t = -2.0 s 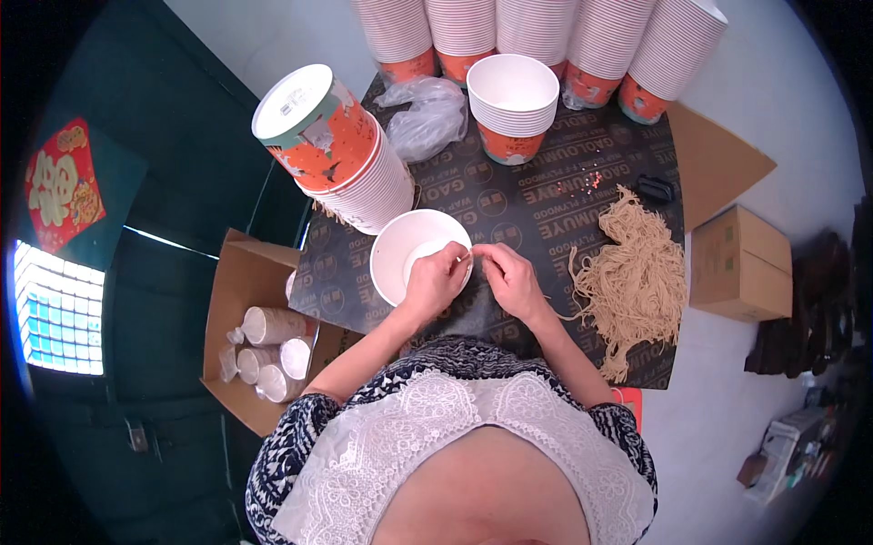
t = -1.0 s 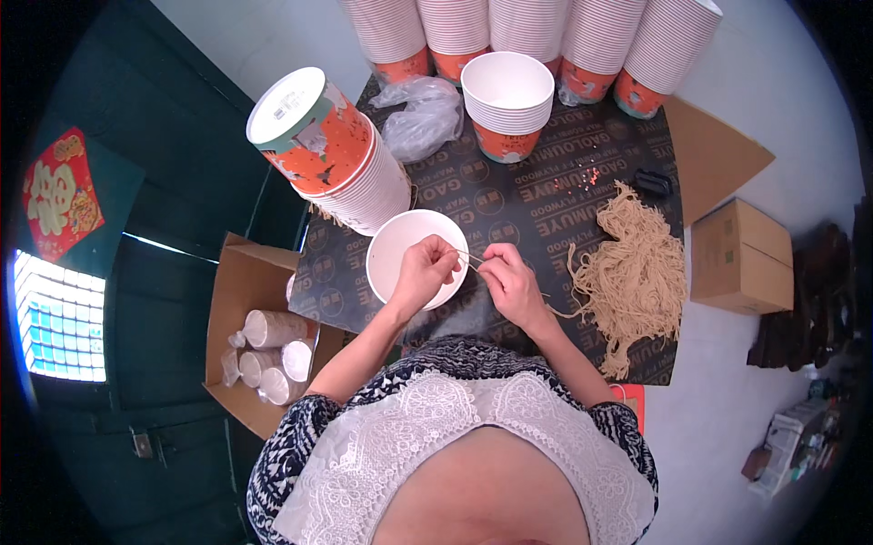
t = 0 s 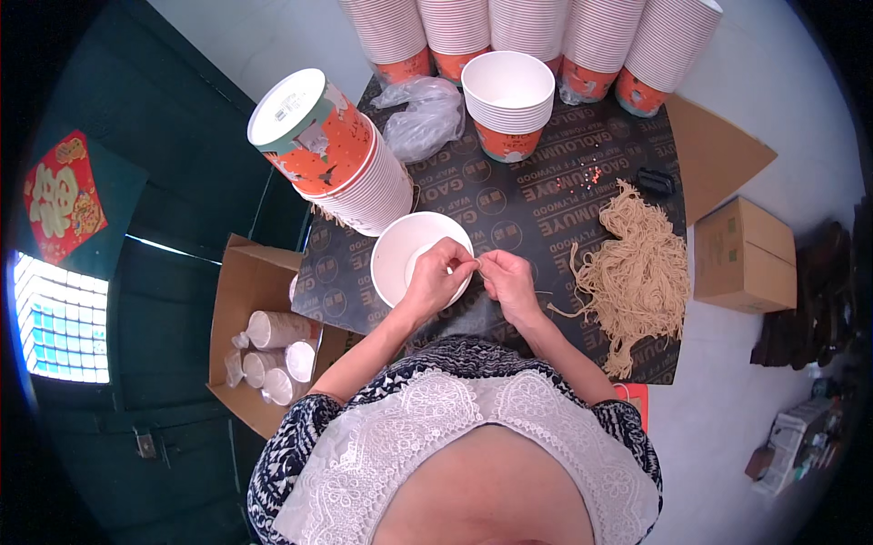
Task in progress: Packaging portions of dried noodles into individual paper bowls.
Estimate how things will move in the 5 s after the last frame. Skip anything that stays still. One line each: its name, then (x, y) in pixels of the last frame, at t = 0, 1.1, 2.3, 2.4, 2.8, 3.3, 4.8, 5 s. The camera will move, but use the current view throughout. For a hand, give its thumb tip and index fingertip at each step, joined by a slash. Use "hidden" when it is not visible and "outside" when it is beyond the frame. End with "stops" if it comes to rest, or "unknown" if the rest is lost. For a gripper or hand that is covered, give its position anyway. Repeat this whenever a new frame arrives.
orange and white paper bowl: (421, 260) (424, 260) (449, 226) (449, 226) (449, 226) (449, 225) (449, 232) (443, 235)
tan twine string: (477, 262) (498, 262) (500, 219) (500, 222) (499, 227) (498, 231) (484, 196) (480, 204)
left hand: (474, 265)/(467, 261) (424, 258)/(433, 255) (496, 287)/(492, 270) (500, 292)/(497, 287) (491, 297)/(485, 305) (459, 260)/(455, 253) (466, 272)/(462, 273) (467, 280)/(466, 278)
right hand: (480, 259)/(475, 266) (513, 263)/(515, 264) (527, 228)/(521, 239) (525, 230)/(518, 239) (488, 281)/(482, 267) (535, 232)/(535, 231) (495, 258)/(499, 256) (493, 258)/(496, 258)

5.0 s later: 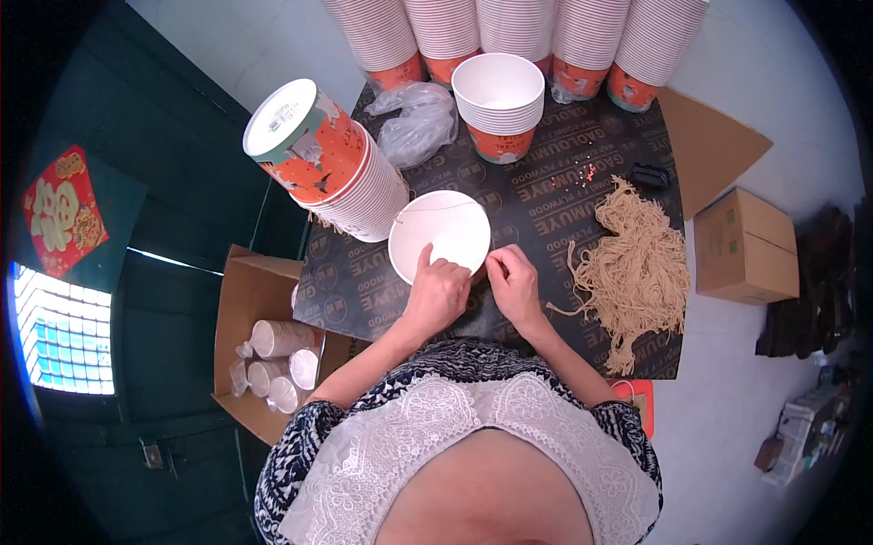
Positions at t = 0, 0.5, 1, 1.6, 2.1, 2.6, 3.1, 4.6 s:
orange and white paper bowl: (439, 238) (438, 245) (439, 243) (440, 251) (439, 253) stops
tan twine string: (475, 206) (470, 214) (471, 218) (481, 262) (483, 267) (479, 275) (482, 269) (438, 244)
left hand: (465, 282)/(463, 281) (463, 281)/(466, 275) (475, 270)/(473, 271) (477, 272)/(476, 274) (481, 275)/(473, 278) (478, 275)/(475, 278) (479, 279)/(475, 284) (482, 277)/(481, 273)
right hand: (489, 260)/(492, 259) (483, 263)/(492, 266) (484, 264)/(495, 267) (489, 277)/(493, 268) (489, 275)/(494, 273) (488, 279)/(491, 275) (488, 281)/(491, 281) (500, 263)/(494, 253)

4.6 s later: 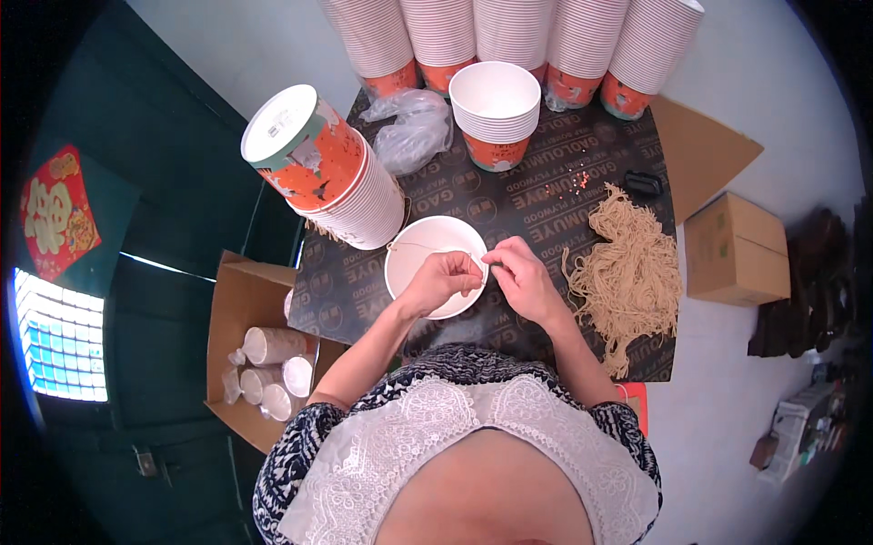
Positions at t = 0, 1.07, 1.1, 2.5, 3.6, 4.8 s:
orange and white paper bowl: (435, 267) (438, 266) (439, 264) (436, 263) (437, 250) (437, 249)

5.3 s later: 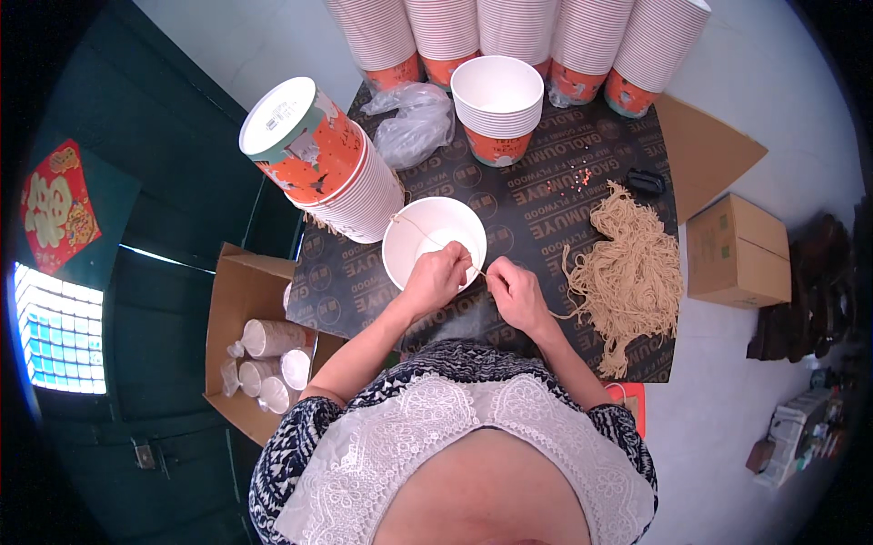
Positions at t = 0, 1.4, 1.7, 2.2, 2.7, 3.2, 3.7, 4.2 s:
left hand: (466, 262)/(462, 264) (466, 263)/(468, 262) (462, 269)/(462, 267) (459, 289)/(458, 286) (460, 284)/(459, 281) (461, 279)/(460, 275) (468, 286)/(464, 280) (461, 292)/(462, 290)
right hand: (491, 276)/(495, 278) (474, 279)/(477, 276) (472, 281)/(475, 278) (473, 277)/(476, 275) (473, 282)/(474, 280) (475, 281)/(473, 280) (475, 280)/(474, 282) (488, 264)/(491, 266)

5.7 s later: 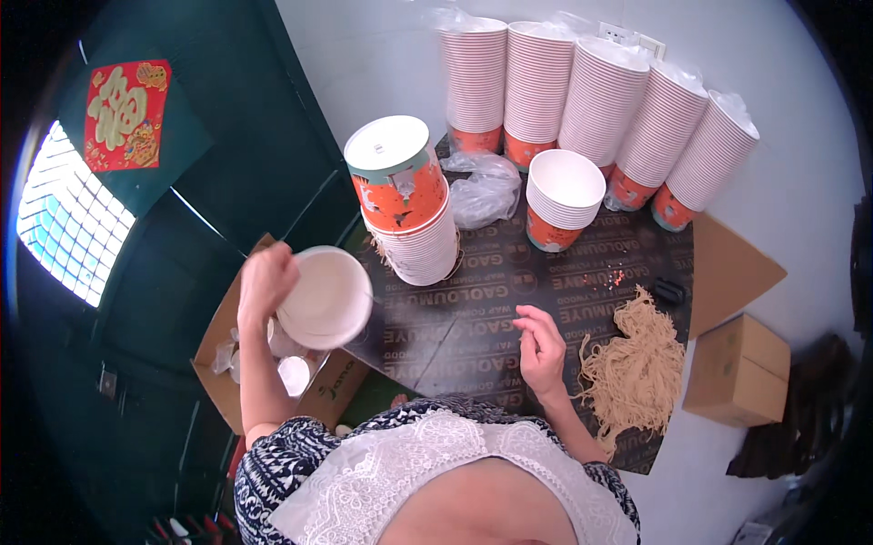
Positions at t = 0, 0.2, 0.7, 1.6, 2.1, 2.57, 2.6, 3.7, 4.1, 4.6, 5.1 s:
orange and white paper bowl: (322, 297) (272, 223) (314, 131) (368, 143) (396, 158) (391, 170) stops
orange and white paper bowl: (566, 183) (566, 183) (566, 183) (566, 183) (566, 183) (565, 182) (566, 182) (579, 183) (566, 175) (523, 246) (503, 304)
left hand: (284, 267)/(286, 264) (258, 220)/(255, 211) (338, 134)/(336, 124) (435, 190)/(436, 173) (432, 152)/(420, 131) (472, 317)/(480, 303) (474, 323)/(481, 312) (471, 338)/(473, 337) (475, 341)/(476, 340) (443, 307)/(446, 289) (452, 332)/(467, 314)
right hand: (526, 333)/(519, 324) (523, 334)/(515, 328) (508, 354)/(503, 351) (506, 356)/(502, 353) (544, 302)/(542, 290) (580, 223)/(581, 208) (579, 220)/(580, 205) (562, 180)/(563, 180) (569, 166)/(572, 168) (519, 322)/(524, 318) (483, 351)/(487, 346)

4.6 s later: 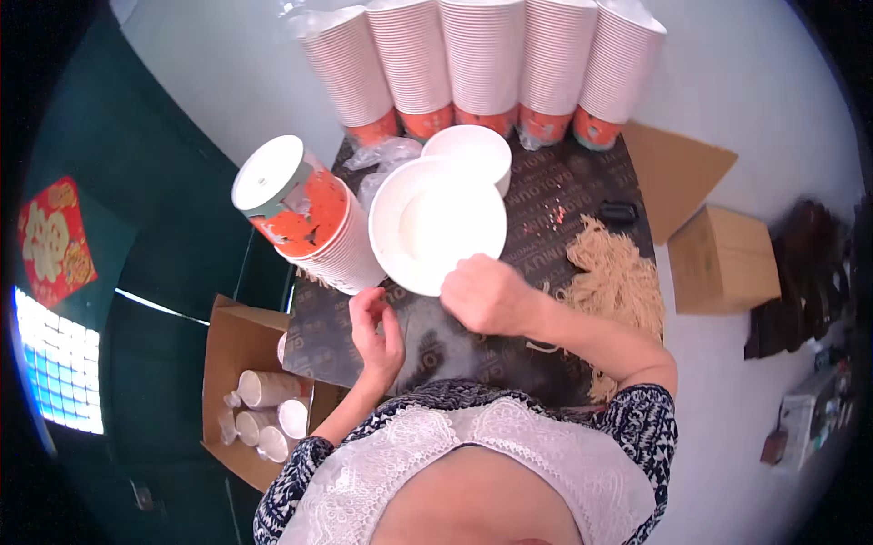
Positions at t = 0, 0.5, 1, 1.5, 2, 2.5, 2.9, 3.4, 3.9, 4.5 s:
orange and white paper bowl: (438, 225) (447, 285) (434, 283) (434, 283) (434, 283) (434, 283) (434, 283) (433, 282) (460, 342) (453, 333)
tan twine string: hidden hidden hidden (546, 305) (544, 301) (476, 304) (467, 329) (501, 286) (515, 267) (488, 275)
left hand: (388, 310)/(382, 293) (408, 329)/(415, 308) (381, 312)/(381, 291) (389, 313)/(389, 295) (392, 316)/(392, 300) (436, 325)/(428, 296) (448, 337)/(449, 331) (459, 324)/(454, 308) (424, 307)/(430, 305) (440, 327)/(442, 324)
right hand: (460, 304)/(463, 298) (442, 340)/(443, 333) (541, 290)/(541, 292) (552, 323)/(550, 321) (528, 325)/(531, 323) (483, 311)/(483, 309) (469, 333)/(469, 328) (506, 293)/(500, 294) (510, 281)/(498, 272) (487, 292)/(474, 287)

